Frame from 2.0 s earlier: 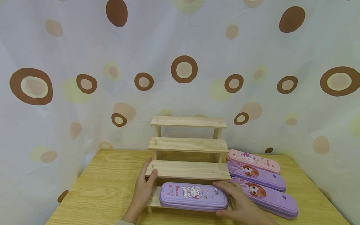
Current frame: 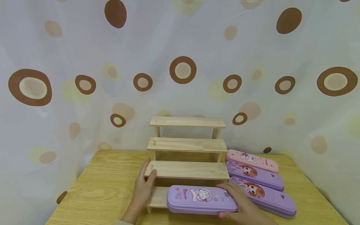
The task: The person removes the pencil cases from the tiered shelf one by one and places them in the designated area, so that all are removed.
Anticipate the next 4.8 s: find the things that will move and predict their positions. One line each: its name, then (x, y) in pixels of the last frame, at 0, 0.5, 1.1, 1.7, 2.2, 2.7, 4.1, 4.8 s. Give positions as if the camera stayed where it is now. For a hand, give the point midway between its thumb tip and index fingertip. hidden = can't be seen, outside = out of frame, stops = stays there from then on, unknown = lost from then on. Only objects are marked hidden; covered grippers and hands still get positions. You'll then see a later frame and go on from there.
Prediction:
purple bunny pencil case: (202, 199) (211, 198) (223, 200) (237, 200) (248, 200) (259, 200) (272, 208) (269, 211)
right hand: (219, 195) (228, 196) (240, 196) (253, 196) (265, 195) (275, 195) (289, 203) (286, 206)

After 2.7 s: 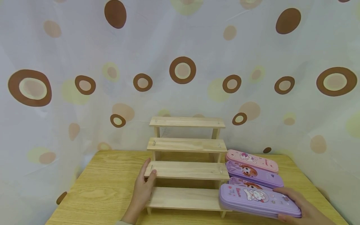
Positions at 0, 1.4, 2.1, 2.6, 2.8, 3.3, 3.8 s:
purple bunny pencil case: (259, 200) (272, 208) (269, 211) (268, 214) stops
right hand: (275, 195) (289, 203) (286, 206) (285, 213) (284, 213) (285, 213) (280, 201)

